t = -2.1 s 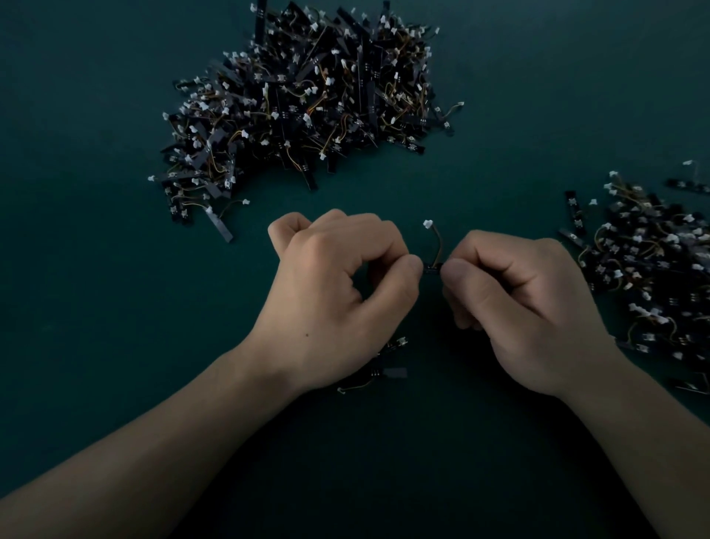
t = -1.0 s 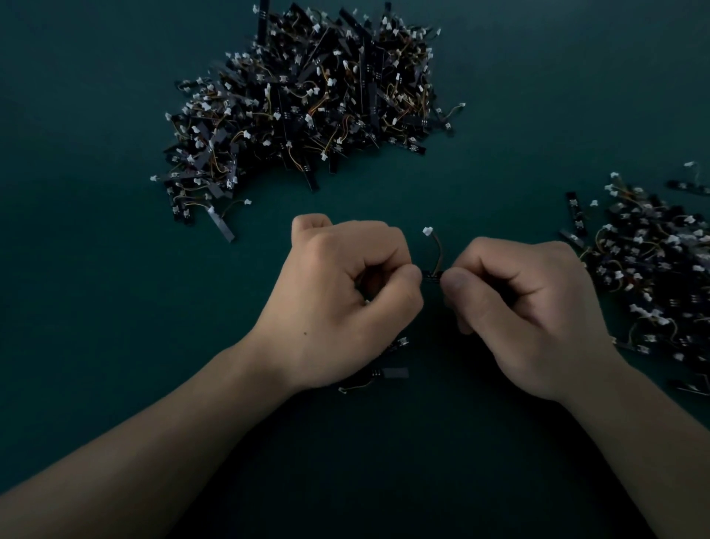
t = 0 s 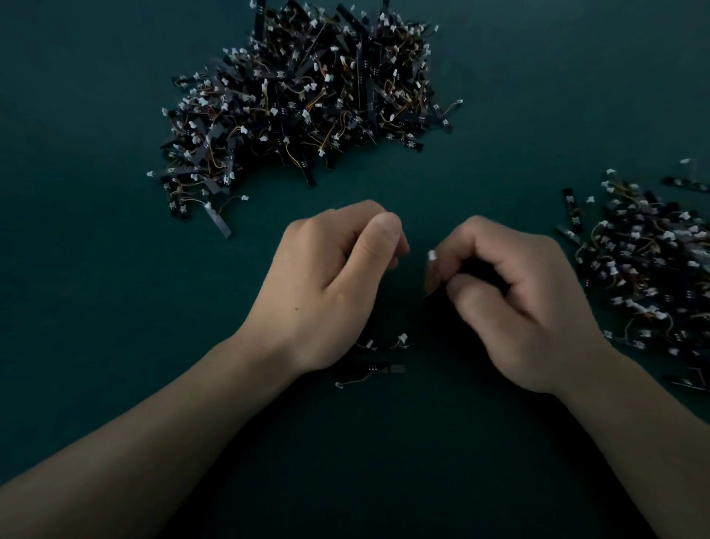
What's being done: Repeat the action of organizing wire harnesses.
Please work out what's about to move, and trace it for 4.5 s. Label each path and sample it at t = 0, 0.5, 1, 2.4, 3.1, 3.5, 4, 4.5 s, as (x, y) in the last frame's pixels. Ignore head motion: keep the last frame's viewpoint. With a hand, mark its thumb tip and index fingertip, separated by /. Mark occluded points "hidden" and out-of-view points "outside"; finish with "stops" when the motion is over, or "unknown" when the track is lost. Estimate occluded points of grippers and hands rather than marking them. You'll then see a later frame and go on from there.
black strip wire harness with white plug: (437, 296) (431, 250) (431, 256) (432, 262) (442, 248) hidden hidden hidden
black strip wire harness with white plug: (387, 349) (387, 349) (387, 349) (387, 349) (387, 349) (391, 354) (435, 251) (429, 247)
left hand: (377, 214)/(399, 259) (393, 215)/(409, 269) (409, 242)/(407, 271) (407, 252)/(407, 278) (394, 221)/(418, 236) (373, 201)/(410, 241) (404, 224)/(398, 299) (394, 219)/(375, 287)
right hand: (452, 283)/(440, 286) (449, 252)/(441, 245) (452, 244)/(446, 289) (450, 256)/(454, 297) (452, 260)/(472, 313) (398, 352)/(401, 349) (442, 253)/(445, 252) (430, 252)/(424, 235)

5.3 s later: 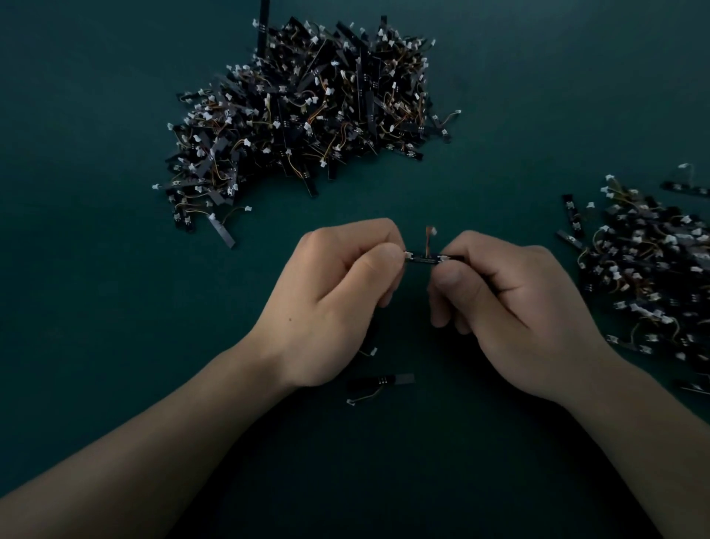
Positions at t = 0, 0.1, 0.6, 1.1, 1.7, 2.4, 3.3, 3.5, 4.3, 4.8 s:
black strip wire harness with white plug: (427, 259) (428, 257) (430, 275) (430, 269) (606, 179) hidden hidden hidden hidden hidden
black strip wire harness with white plug: (382, 381) (382, 381) (382, 381) (382, 381) (382, 381) (426, 270) (421, 264) (421, 265) (421, 278) (423, 277)
left hand: (387, 247)/(381, 294) (385, 250)/(380, 292) (404, 266)/(386, 305) (400, 267)/(391, 301) (373, 209)/(409, 249) (401, 246)/(403, 295) (382, 257)/(368, 302) (379, 257)/(350, 287) (390, 268)/(360, 307) (389, 270)/(355, 305)
right hand: (434, 248)/(435, 296) (434, 251)/(435, 294) (443, 266)/(446, 312) (445, 266)/(444, 308) (488, 235)/(450, 243) (431, 267)/(433, 282) (451, 246)/(444, 300) (456, 242)/(442, 300) (436, 266)/(447, 311) (436, 268)/(446, 313)

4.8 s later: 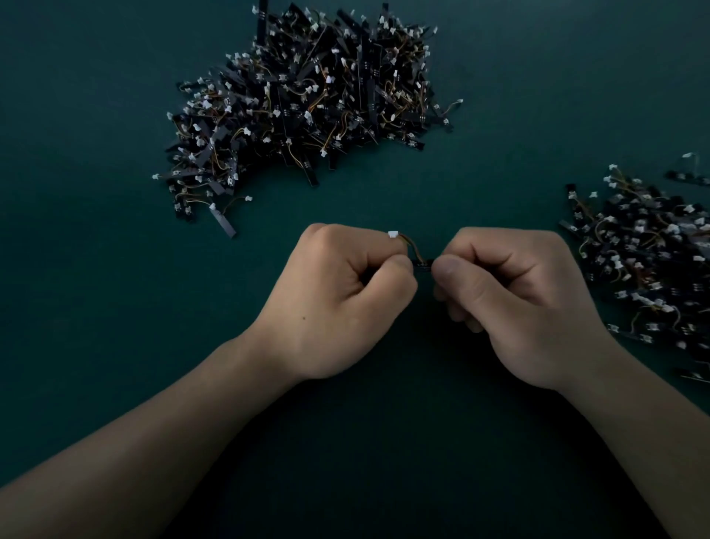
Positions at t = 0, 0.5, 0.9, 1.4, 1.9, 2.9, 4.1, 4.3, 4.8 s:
black strip wire harness with white plug: (424, 264) (428, 266) (659, 182) hidden hidden hidden hidden hidden hidden
black strip wire harness with white plug: hidden hidden hidden (380, 314) (417, 258) (448, 228) (433, 247) (432, 249) (430, 259)
left hand: (390, 259)/(356, 293) (396, 258)/(362, 296) (351, 189)/(396, 231) (371, 199)/(405, 248) (397, 229)/(388, 278) (407, 234)/(415, 247) (409, 240)/(382, 295) (405, 243)/(378, 294) (401, 253)/(375, 297)
right hand: (437, 256)/(447, 302) (445, 261)/(459, 309) (494, 231)/(445, 238) (401, 305)/(390, 304) (439, 254)/(428, 268) (477, 212)/(463, 231) (471, 214)/(457, 280) (453, 237)/(457, 287) (452, 246)/(454, 293)

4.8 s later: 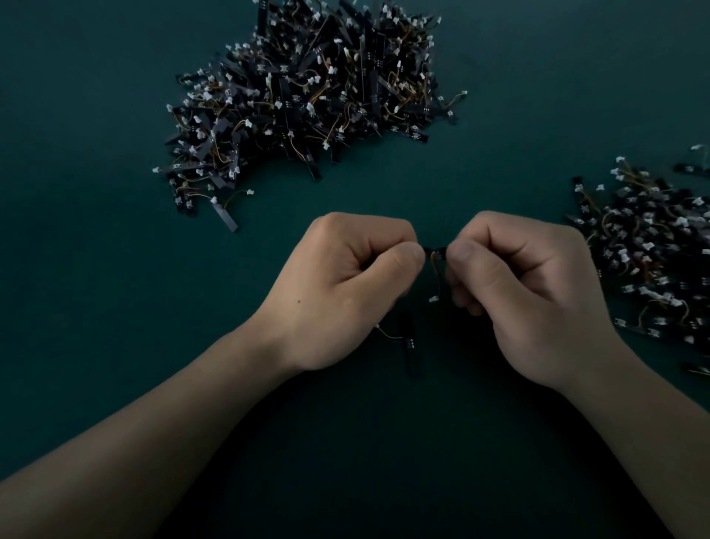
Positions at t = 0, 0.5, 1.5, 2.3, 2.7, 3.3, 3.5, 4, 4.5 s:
black strip wire harness with white plug: (435, 252) (431, 255) (582, 267) stops
black strip wire harness with white plug: (410, 343) (410, 343) (409, 338) (436, 227) (439, 234) (439, 242) (436, 240) (440, 246) (434, 251)
left hand: (405, 246)/(379, 291) (400, 245)/(385, 292) (382, 206)/(405, 203) (416, 224)/(403, 262) (422, 229)/(398, 265) (400, 226)/(408, 266) (391, 230)/(387, 272) (417, 242)/(396, 272) (406, 250)/(388, 275)
right hand: (457, 239)/(460, 286) (449, 250)/(473, 297) (421, 328)/(412, 325) (466, 234)/(457, 231) (481, 224)/(450, 249) (469, 229)/(477, 275) (466, 226)/(466, 273) (460, 233)/(468, 276) (452, 239)/(467, 281)

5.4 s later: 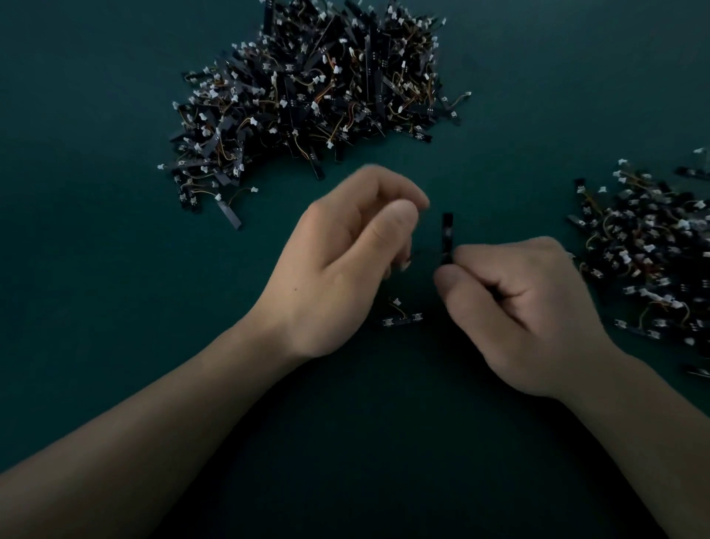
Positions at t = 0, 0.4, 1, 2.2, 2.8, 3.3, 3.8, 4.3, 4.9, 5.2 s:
black strip wire harness with white plug: (403, 320) (405, 327) (406, 292) (411, 283) (446, 235) (452, 240) (451, 247) (448, 256) (445, 257) (450, 280)
left hand: (400, 202)/(419, 220) (378, 184)/(412, 208) (391, 199)/(415, 232) (409, 211)/(402, 203) (419, 238)/(419, 263) (425, 235)/(420, 271) (423, 244)/(419, 276) (421, 252)/(408, 280) (420, 246)/(414, 279) (428, 262)/(424, 288)
right hand: (446, 261)/(489, 312) (407, 329)/(410, 315) (405, 293)/(420, 291) (425, 275)/(418, 302) (474, 223)/(450, 271) (489, 223)/(448, 266) (467, 239)/(455, 280) (463, 249)/(451, 291) (455, 259)/(463, 304) (454, 284)/(497, 331)

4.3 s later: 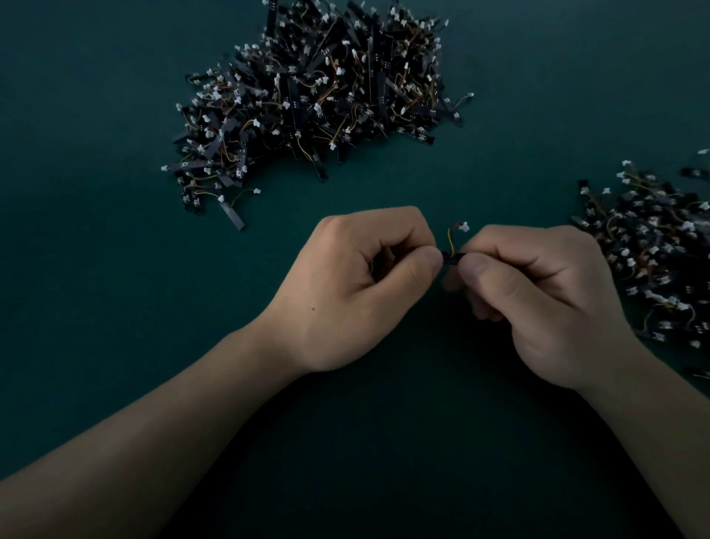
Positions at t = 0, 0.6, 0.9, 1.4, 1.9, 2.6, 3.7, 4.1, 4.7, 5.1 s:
black strip wire harness with white plug: (451, 258) (448, 259) (453, 283) hidden hidden hidden hidden hidden hidden hidden
black strip wire harness with white plug: hidden hidden hidden (350, 306) (398, 287) (438, 231) (454, 254) (452, 267) (451, 273) (449, 274)
left hand: (424, 253)/(411, 282) (423, 248)/(417, 280) (431, 263)/(427, 290) (356, 180)/(398, 216) (395, 211)/(403, 236) (424, 235)/(435, 248) (433, 247)/(413, 283) (428, 257)/(400, 291) (426, 260)/(401, 292) (421, 263)/(400, 293)
right hand: (466, 251)/(454, 292) (459, 260)/(466, 306) (457, 286)/(500, 332) (422, 285)/(398, 257) (417, 294)/(406, 275) (445, 263)/(436, 261) (482, 252)/(468, 290) (471, 267)/(475, 311) (469, 270)/(473, 314) (463, 276)/(474, 323)

